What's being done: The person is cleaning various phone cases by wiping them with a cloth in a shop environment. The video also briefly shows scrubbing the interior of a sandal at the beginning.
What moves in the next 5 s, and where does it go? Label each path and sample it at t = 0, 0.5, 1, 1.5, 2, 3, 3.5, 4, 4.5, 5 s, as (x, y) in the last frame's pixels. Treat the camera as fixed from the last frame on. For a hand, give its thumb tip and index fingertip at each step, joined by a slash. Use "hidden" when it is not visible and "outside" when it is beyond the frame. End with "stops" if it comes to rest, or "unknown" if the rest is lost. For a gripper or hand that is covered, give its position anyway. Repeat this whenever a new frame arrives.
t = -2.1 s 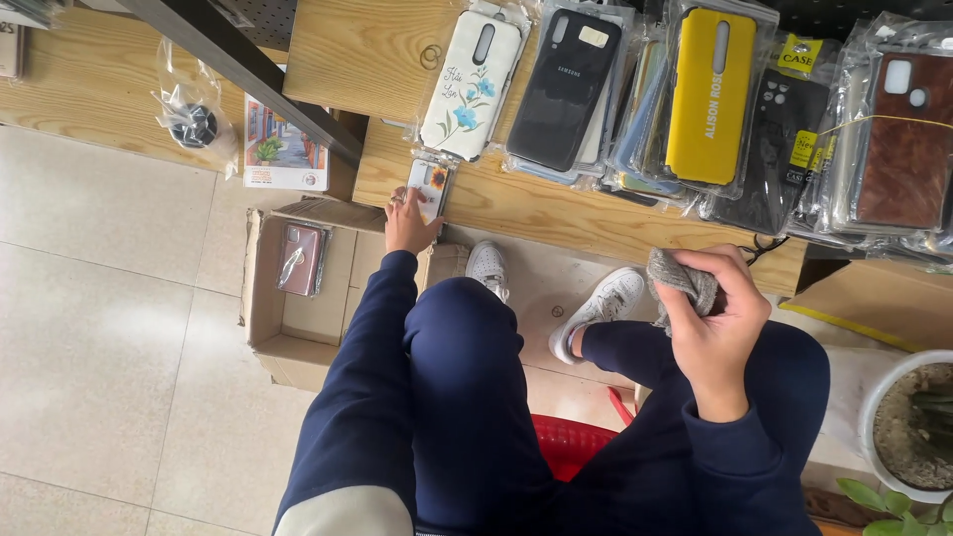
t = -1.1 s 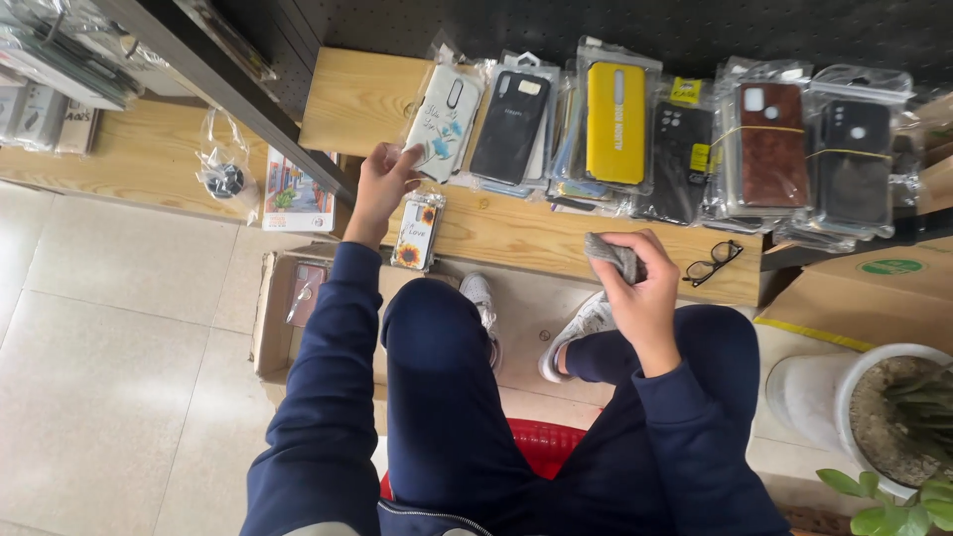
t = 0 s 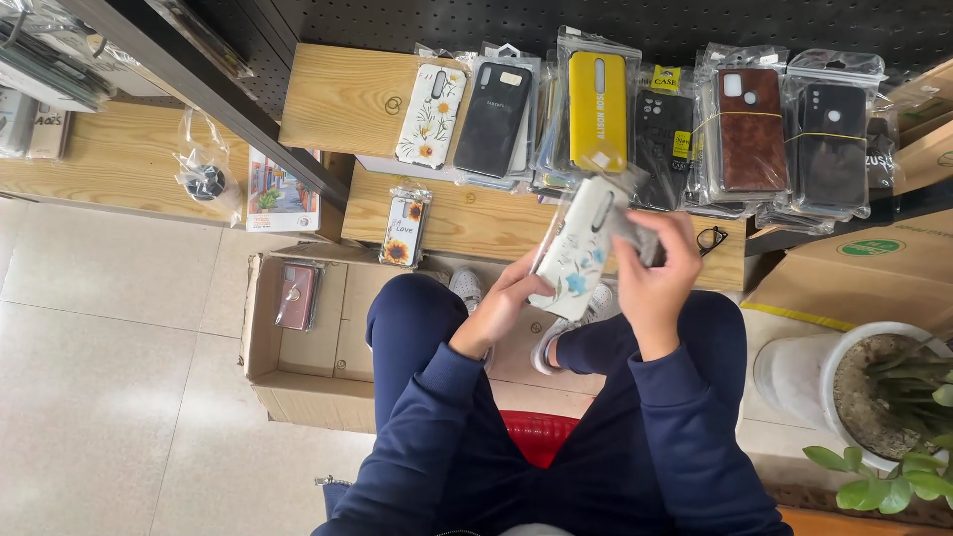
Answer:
white phone case with blue flowers in plastic sleeve: (581, 247) (522, 208) (573, 246) (534, 212) (571, 247) (573, 247) (567, 240) (552, 226) (580, 252) (563, 235)
gray cleaning cloth: (637, 238) (572, 251) (628, 229) (562, 266) (627, 229) (617, 237) (586, 254) (550, 278) (628, 233) (553, 278)
left hand: (552, 289)/(571, 237) (515, 265)/(507, 204) (546, 291)/(569, 248) (518, 266)/(530, 226) (540, 287)/(552, 261) (550, 229)/(573, 237) (515, 233)/(577, 253) (497, 216)/(543, 222) (535, 237)/(591, 245) (510, 218)/(562, 223)
right hand: (622, 231)/(626, 217) (569, 262)/(568, 236) (626, 231)/(627, 214) (560, 269)/(552, 258) (617, 234)/(623, 212) (609, 240)/(611, 221) (586, 254)/(579, 235) (561, 278)/(538, 262) (626, 232)/(622, 216) (560, 278)/(539, 261)

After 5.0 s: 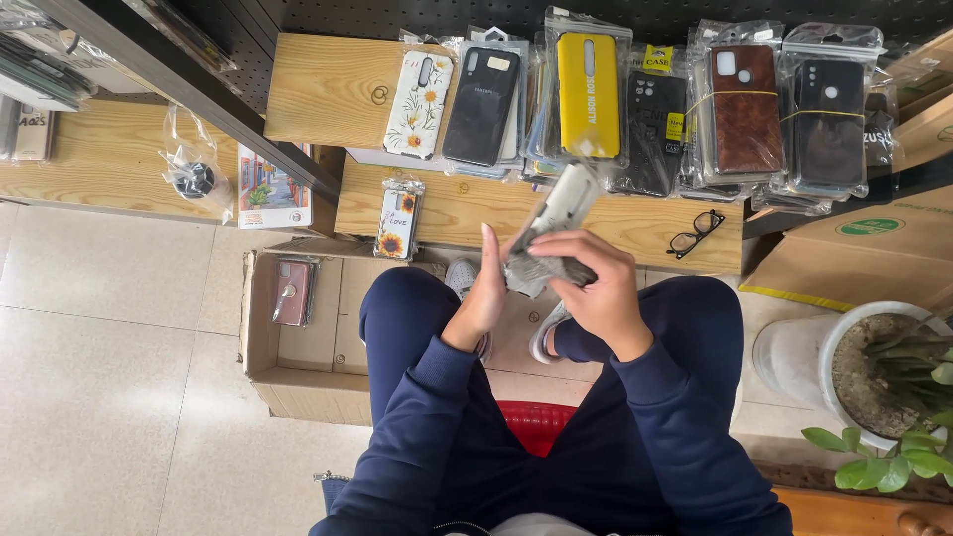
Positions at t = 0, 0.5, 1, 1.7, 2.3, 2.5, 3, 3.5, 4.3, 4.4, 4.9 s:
white phone case with blue flowers in plastic sleeve: (551, 225) (571, 259) (531, 206) (504, 201) (558, 239) (535, 218) (555, 235) (580, 248) (577, 250) (574, 244) (565, 233)
gray cleaning cloth: (545, 268) (619, 223) (535, 276) (549, 269) (641, 216) (591, 244) (634, 226) (654, 222) (651, 227) (630, 235) (630, 225)
left hand: (498, 208)/(554, 212) (520, 218)/(588, 235) (485, 214)/(503, 191) (482, 227)/(489, 200) (524, 256)/(540, 234) (503, 234)/(532, 223) (519, 249)/(545, 235) (558, 278)/(567, 279) (555, 278)/(576, 257) (554, 275)/(573, 254) (540, 268)/(555, 249)
right hand: (553, 268)/(530, 252) (615, 221)/(616, 205) (547, 278)/(519, 265) (554, 272)/(535, 258) (630, 209)/(644, 202) (577, 240)/(586, 229) (616, 216)/(632, 208) (644, 207)/(664, 202) (646, 215)/(650, 207) (630, 221)/(627, 216) (627, 218)/(629, 209)

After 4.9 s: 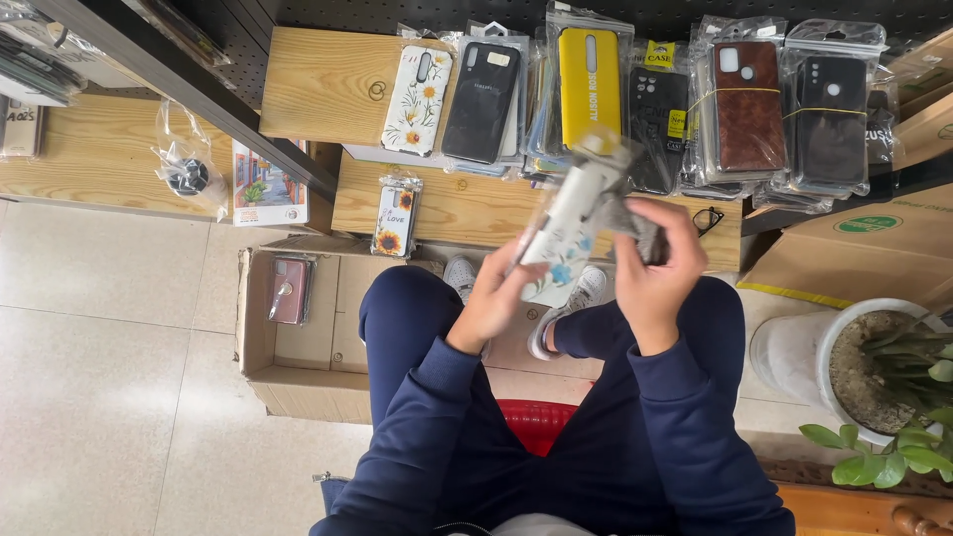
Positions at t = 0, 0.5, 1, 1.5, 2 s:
white phone case with blue flowers in plastic sleeve: (566, 232) (554, 227) (504, 198) (525, 207) (558, 227)
gray cleaning cloth: (631, 225) (626, 229) (565, 258) (587, 246) (600, 236)
left hand: (540, 268)/(555, 248) (525, 247)/(529, 232) (483, 229)/(499, 212) (492, 242)/(507, 219) (540, 262)/(553, 227)
right hand: (629, 218)/(631, 208) (625, 229)/(624, 209) (571, 261)/(552, 242) (589, 249)/(579, 232) (603, 239)/(596, 215)

